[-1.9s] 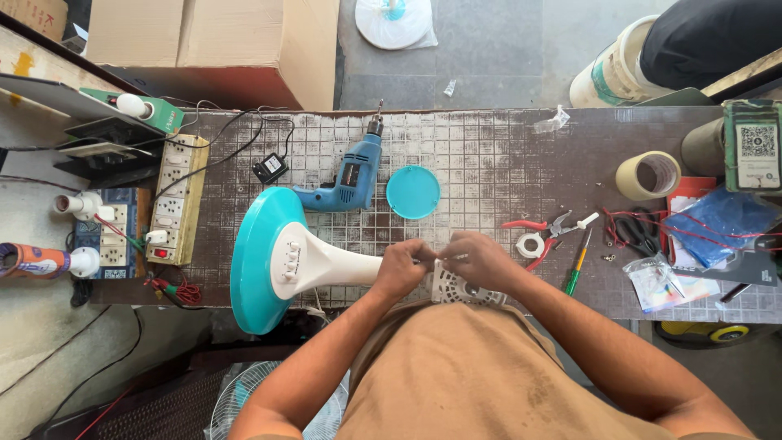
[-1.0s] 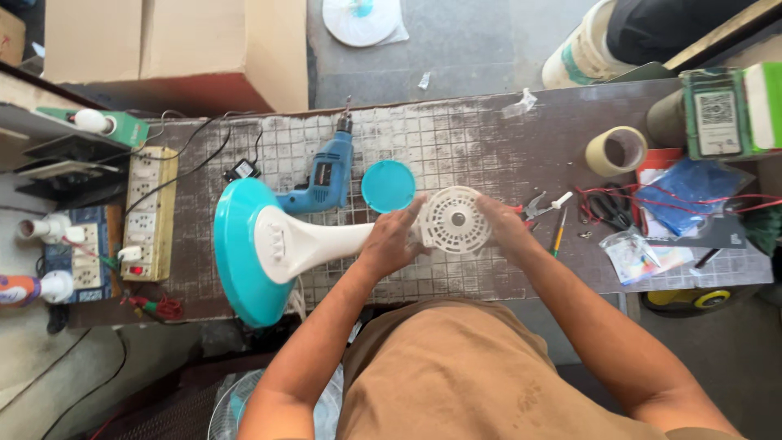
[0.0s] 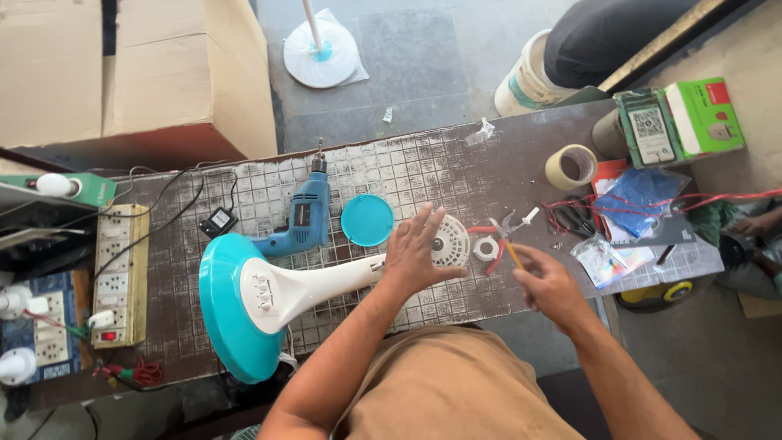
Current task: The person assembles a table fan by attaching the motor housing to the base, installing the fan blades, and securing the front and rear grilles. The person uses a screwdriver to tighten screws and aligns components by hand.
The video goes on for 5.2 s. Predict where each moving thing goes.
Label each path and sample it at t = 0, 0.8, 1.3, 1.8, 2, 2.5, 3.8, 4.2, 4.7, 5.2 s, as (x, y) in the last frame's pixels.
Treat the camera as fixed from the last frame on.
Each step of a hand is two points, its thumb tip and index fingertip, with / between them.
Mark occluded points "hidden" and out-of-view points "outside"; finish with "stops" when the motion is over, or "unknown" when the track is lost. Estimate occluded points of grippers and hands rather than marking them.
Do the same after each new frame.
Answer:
white and teal fan stand with motor housing: (320, 284) (327, 285) (326, 286) (328, 284) (329, 288) (326, 286) (323, 283) (325, 308) (328, 308) (320, 299)
green and yellow screwdriver: (514, 257) (492, 242) (476, 231) (492, 212) (499, 205) (514, 187) hidden (475, 234) (427, 273) (423, 270)
left hand: (466, 280)/(441, 209) (468, 278)/(444, 209) (468, 280)/(446, 213) (471, 282)/(451, 213) (469, 282)/(446, 212) (468, 286)/(448, 214) (464, 283)/(446, 214) (470, 292)/(389, 243) (428, 287)/(400, 237) (424, 282)/(403, 235)
right hand: (520, 270)/(516, 253) (479, 219)/(481, 212) (485, 266)/(478, 239) (493, 219)/(493, 216) (489, 209)/(492, 209) (538, 188)/(531, 184) (470, 230)/(459, 227) (489, 235)/(484, 223) (444, 269)/(452, 269) (432, 257)/(433, 254)

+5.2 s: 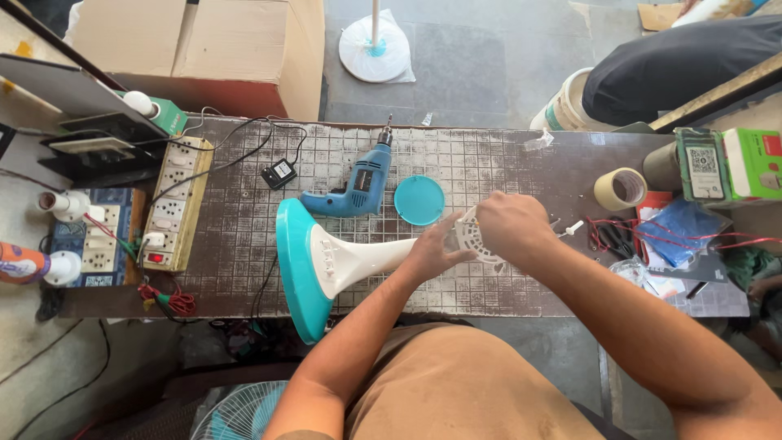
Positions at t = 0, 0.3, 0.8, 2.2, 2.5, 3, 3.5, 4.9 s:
green and yellow screwdriver: (489, 232) (491, 233) (494, 234) (482, 210) (479, 207) (483, 242) (488, 265) (498, 256)
left hand: (474, 258)/(459, 212) (477, 250)/(459, 204) (469, 260)/(464, 203) (467, 262)/(466, 207) (466, 261)/(466, 207) (468, 260)/(465, 207) (468, 266)/(463, 210) (470, 266)/(478, 230)
right hand: (495, 232)/(495, 230) (483, 248)/(485, 246) (507, 244)/(511, 250) (483, 210)/(480, 208) (479, 209)/(480, 205) (497, 233)/(498, 231) (502, 271)/(505, 272) (513, 260)/(517, 258)

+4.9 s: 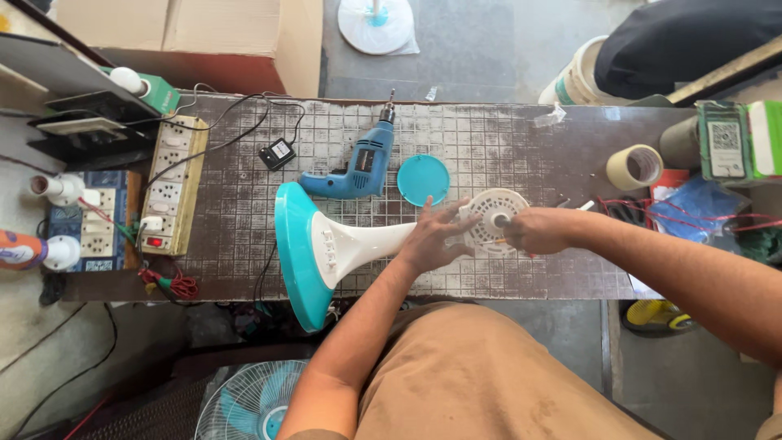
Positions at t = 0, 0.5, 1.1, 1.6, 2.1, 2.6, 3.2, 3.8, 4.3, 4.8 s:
white and teal fan stand with motor housing: (371, 242) (366, 244) (364, 241) (360, 242) (348, 241) (350, 234) (356, 245) (374, 298) stops
green and yellow screwdriver: (501, 241) (565, 181) (524, 208) (540, 210) (558, 233) (559, 232) (563, 269) stops
white wire rear grille: (269, 418) (269, 418) (269, 418) (269, 418) (269, 418) (269, 418) (269, 418) (269, 418) (269, 418) outside
left hand: (473, 258)/(481, 221) (466, 238)/(475, 219) (469, 236)/(472, 183) (471, 249)/(455, 186) (394, 248)/(399, 223) (388, 247)/(402, 216) (405, 266)/(412, 207) outside outside outside
right hand: (518, 250)/(522, 247) (569, 189)/(567, 198) (498, 221)/(512, 200) (535, 222)/(530, 214) (560, 241)/(566, 226) (558, 242)/(567, 225) (543, 241)/(553, 224) (486, 326)/(491, 332) (428, 405)/(426, 392) (468, 376)/(472, 365)

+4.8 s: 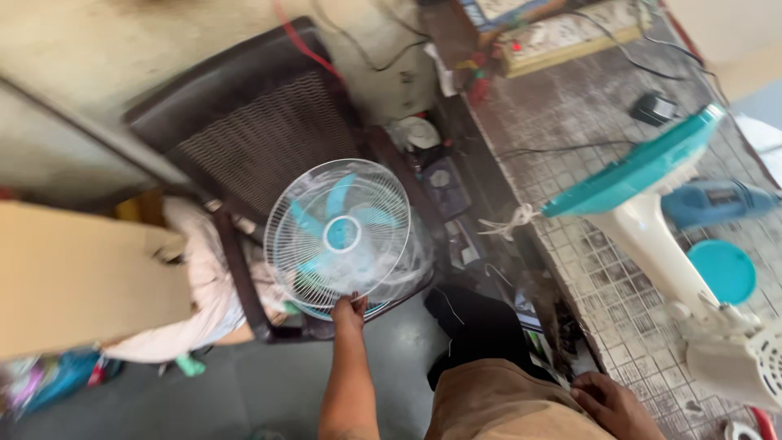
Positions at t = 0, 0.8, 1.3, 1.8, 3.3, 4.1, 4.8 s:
white wire rear grille: (340, 233) (661, 269) hidden hidden outside outside outside
teal fan blades in plastic wrap: (338, 235) (338, 235) (338, 235) (328, 232) (585, 289) hidden hidden
wire front grille with teal rim: hidden (338, 266) (338, 266) (326, 260) (530, 251) stops
left hand: (350, 287)/(351, 288) (454, 261)/(468, 230) (360, 296)/(365, 310) (292, 296)/(277, 299) (686, 144)/(702, 85) outside outside
right hand: (572, 388)/(577, 389) outside unknown

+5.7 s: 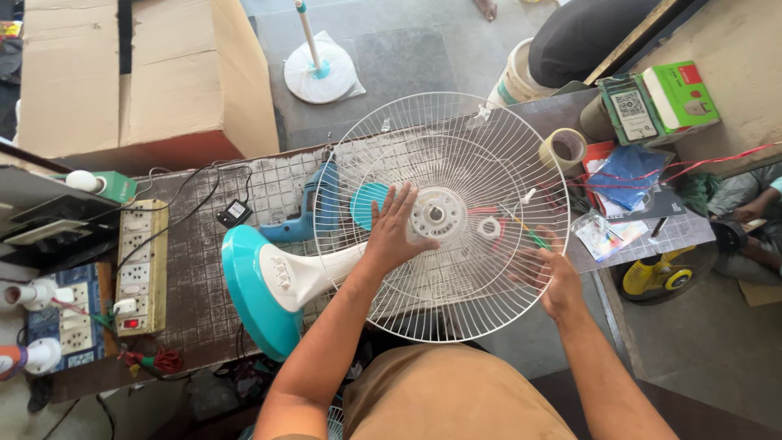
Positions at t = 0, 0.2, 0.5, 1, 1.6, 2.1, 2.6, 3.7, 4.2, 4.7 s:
white plastic lock nut: (489, 227) (489, 227) (489, 227) (489, 227) (489, 227) (489, 227) (489, 227) (570, 169) (433, 221) (437, 219)
left hand: (439, 250)/(415, 191) (439, 248)/(412, 191) (438, 247)/(409, 195) (430, 255)/(410, 198) (428, 263)/(418, 200) (437, 257)/(414, 202) (432, 255)/(417, 199) (441, 256)/(422, 200) (441, 258)/(423, 199) (440, 247)/(427, 204)
right hand: (544, 251)/(540, 227) (545, 245)/(539, 221) (546, 240)/(537, 218) (535, 263)/(532, 240) (533, 281)/(533, 259) (547, 251)/(540, 229) (564, 241)/(538, 235) (545, 197)/(567, 176) (427, 237)/(427, 212) (436, 230)/(436, 205)

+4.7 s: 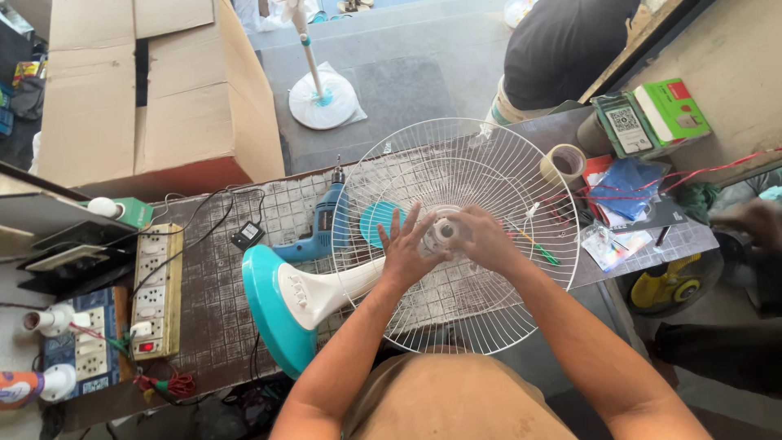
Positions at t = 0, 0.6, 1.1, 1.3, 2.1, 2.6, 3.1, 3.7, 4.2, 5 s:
left hand: (451, 258)/(436, 217) (432, 230)/(429, 222) (434, 241)/(426, 221) (432, 238)/(425, 220) (431, 240)/(422, 221) (428, 239)/(423, 220) (431, 248)/(424, 221) (436, 250)/(423, 222) (428, 252)/(423, 230) (426, 250)/(422, 229)
right hand: (447, 241)/(446, 217) (461, 239)/(458, 225) (472, 232)/(464, 232) (473, 234)/(463, 237) (468, 231)/(455, 223) (463, 235)/(454, 231) (456, 238)/(456, 230) (459, 235)/(458, 234) (447, 248)/(446, 238) (442, 256)/(455, 243)

